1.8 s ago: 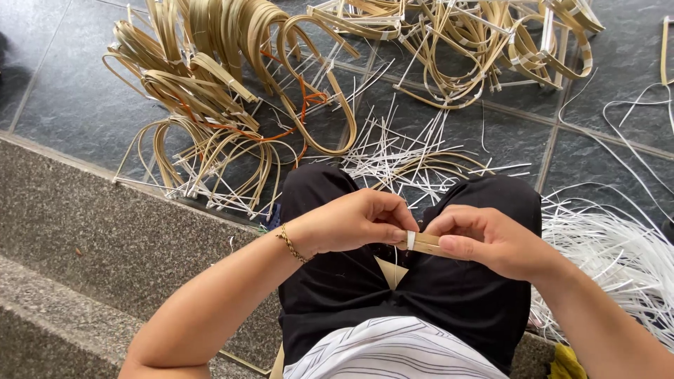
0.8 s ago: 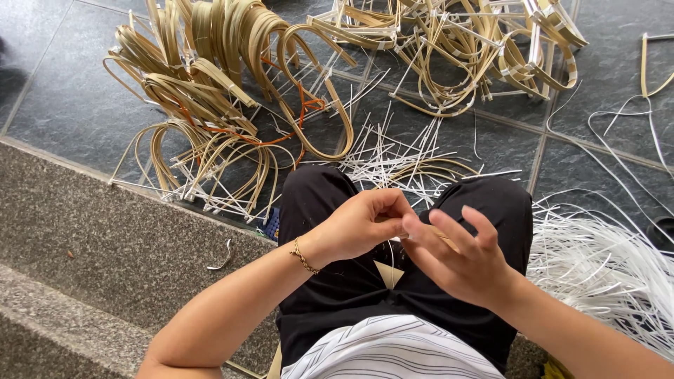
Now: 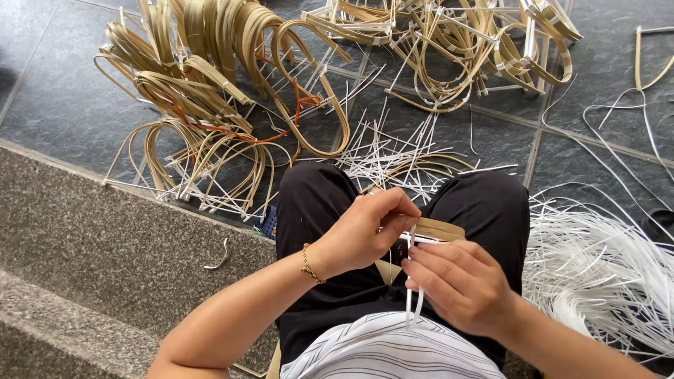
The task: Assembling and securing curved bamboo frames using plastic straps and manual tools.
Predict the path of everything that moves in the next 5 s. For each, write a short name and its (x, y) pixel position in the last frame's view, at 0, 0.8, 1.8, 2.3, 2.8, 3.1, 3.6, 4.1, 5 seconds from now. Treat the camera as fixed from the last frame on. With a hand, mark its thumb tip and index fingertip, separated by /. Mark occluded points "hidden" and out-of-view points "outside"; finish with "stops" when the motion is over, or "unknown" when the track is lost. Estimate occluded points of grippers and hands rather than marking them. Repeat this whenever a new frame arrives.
curved bamboo frame pair with white crossbars: (419, 228) (429, 235) (423, 239) (408, 239) (428, 237) (432, 236) (431, 238) (430, 235) (424, 241)
white plastic binding strap: (411, 274) (416, 210) (464, 195) (469, 256) (407, 200) (403, 205) (408, 232) (410, 232) (421, 279)
left hand: (409, 221)/(413, 217) (404, 244)/(414, 217) (408, 249)/(415, 232) (412, 254)/(416, 236) (414, 251)/(411, 222) (408, 234)/(418, 222) (414, 230)/(415, 225) (412, 248)/(417, 206) (411, 254)/(411, 225)
right hand: (406, 280)/(408, 265) (428, 184)/(422, 201) (471, 189)/(472, 186) (430, 245)/(433, 237) (424, 197)/(425, 220) (432, 195)/(429, 215) (430, 209)/(428, 213) (437, 215)/(434, 222) (419, 307)/(420, 291)

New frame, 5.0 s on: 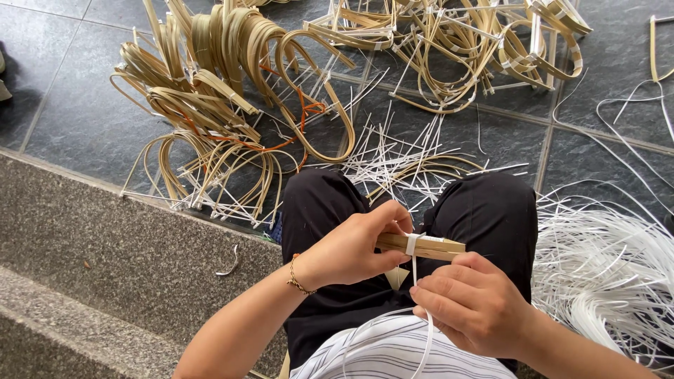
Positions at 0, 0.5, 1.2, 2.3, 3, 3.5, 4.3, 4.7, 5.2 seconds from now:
curved bamboo frame pair with white crossbars: (419, 246) (418, 242) (401, 241) (410, 238) (413, 235) (413, 235) (416, 229) (412, 231) (409, 232)
white plastic binding strap: (416, 284) (408, 273) (420, 270) (433, 273) (436, 268) (439, 266) (440, 269) (436, 269) (542, 181)
left hand: (407, 260)/(406, 231) (399, 252)/(411, 212) (402, 255)/(403, 224) (397, 249)/(400, 229) (397, 239)/(402, 225) (399, 241)/(402, 223) (396, 235)/(403, 218) (395, 237)/(397, 219) (396, 240)/(397, 222)
right hand: (415, 313)/(415, 297) (434, 309)/(411, 286) (420, 232)/(425, 251) (435, 279)/(443, 266) (454, 231)/(444, 224) (410, 212)/(410, 216) (445, 249)/(449, 237) (444, 249)/(450, 243) (512, 188)/(520, 174)

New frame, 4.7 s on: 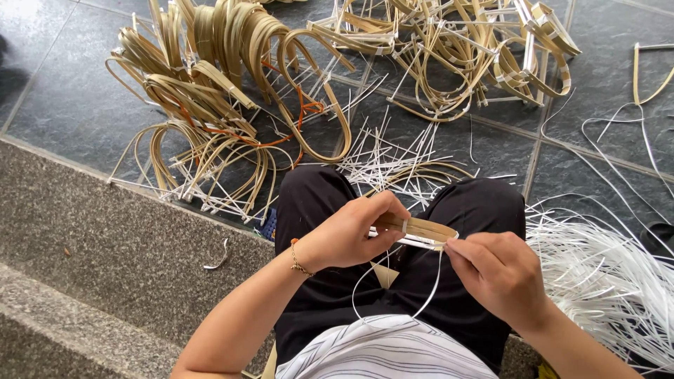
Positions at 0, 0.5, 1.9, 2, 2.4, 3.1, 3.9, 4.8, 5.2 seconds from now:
white plastic binding strap: (439, 268) (544, 190) (443, 299) (443, 298) (447, 297) (450, 299) (451, 309) (448, 295) (455, 300)
left hand: (400, 236)/(403, 218) (400, 239)/(402, 221) (402, 245)/(423, 223) (404, 244)/(422, 224) (401, 236)/(418, 223) (404, 236)/(417, 216) (403, 238)/(420, 221) (410, 237)/(416, 214) (402, 237)/(416, 225)
right hand: (447, 250)/(454, 244) (514, 195)/(524, 181) (413, 272)/(412, 260) (410, 272)/(408, 261) (405, 273)/(402, 264) (404, 277)/(399, 269) (404, 286)/(403, 277) (398, 292)/(401, 281) (401, 301)/(402, 291)

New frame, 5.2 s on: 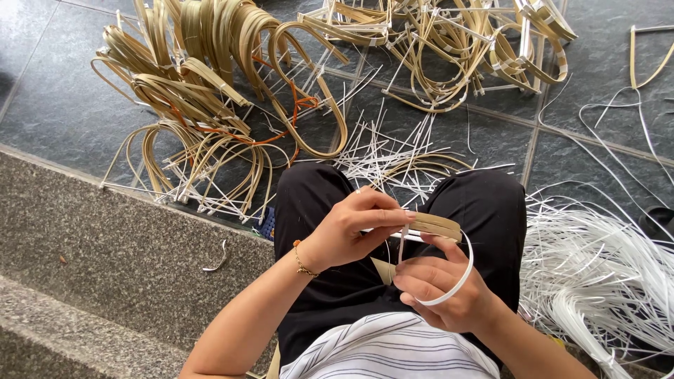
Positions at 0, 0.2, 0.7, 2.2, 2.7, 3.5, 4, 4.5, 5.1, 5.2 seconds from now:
curved bamboo frame pair with white crossbars: (421, 224) (423, 227) (416, 240) (421, 248) (416, 242) (421, 248) (410, 239) (423, 245) stops
white plastic binding strap: (453, 292) (468, 309) (425, 179) (411, 230) (420, 228) (465, 160) (465, 273) (468, 157) (479, 215) (499, 191)
left hand: (397, 231)/(411, 218) (400, 235)/(414, 222) (400, 247)/(407, 237) (402, 264)/(417, 244) (407, 256)/(413, 238) (404, 262)/(419, 239) (412, 257)/(418, 239) (408, 260)/(421, 237) (413, 264)/(420, 243) (418, 269)/(425, 235)
right hand: (398, 295)/(399, 285) (404, 304)/(403, 295) (424, 159)/(419, 179) (414, 200)/(414, 214) (416, 270)/(413, 270) (487, 161)/(484, 171) (431, 273)/(436, 267) (465, 162)/(469, 173) (433, 225)/(432, 225) (424, 212)/(422, 218)

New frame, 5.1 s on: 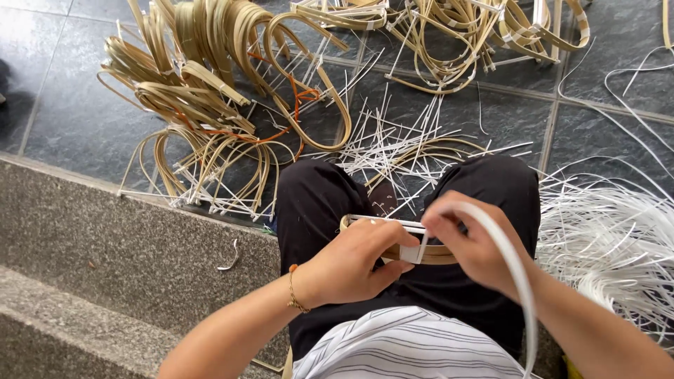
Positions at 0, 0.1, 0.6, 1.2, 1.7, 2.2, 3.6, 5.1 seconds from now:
curved bamboo frame pair with white crossbars: (411, 251) (412, 250) (408, 239) (388, 250) (383, 247) (401, 244) (416, 239) (385, 229)
white plastic binding strap: (474, 214) (497, 186) (400, 259) (425, 266) (390, 249) (398, 278) (531, 161) (400, 196)
left hand: (406, 270)/(412, 248) (410, 275)/(414, 240) (406, 252)/(412, 234) (393, 271)/(393, 239) (378, 259)/(383, 240) (389, 251)/(402, 238) (417, 257)/(409, 235) (408, 232)/(385, 209)
right hand: (426, 227)/(426, 226) (418, 212)/(417, 218) (423, 257)/(422, 258) (398, 246)/(392, 243) (396, 245)/(400, 238) (405, 302)/(410, 298) (644, 81)/(621, 94) (419, 221)/(425, 184)

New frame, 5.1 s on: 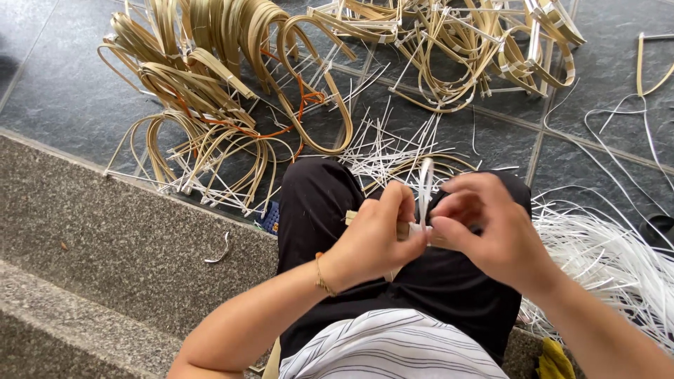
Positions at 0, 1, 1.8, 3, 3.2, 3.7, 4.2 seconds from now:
curved bamboo frame pair with white crossbars: (404, 231) (418, 239) (458, 231) (424, 204) (424, 219) (496, 243) (505, 255)
white plastic binding strap: (423, 200) (474, 255) (528, 256) (409, 208) (423, 192) (414, 248) (419, 251)
left hand: (427, 235)/(406, 212) (440, 227)/(433, 222) (440, 246)/(460, 217) (380, 219)/(385, 216) (389, 226)/(394, 222) (403, 240)/(406, 235) (406, 240)/(410, 237)
right hand: (440, 226)/(449, 191) (442, 245)/(441, 244) (516, 263)/(495, 271) (472, 200)/(480, 202) (466, 219)/(450, 216) (419, 266)/(417, 255) (420, 260)/(414, 250)

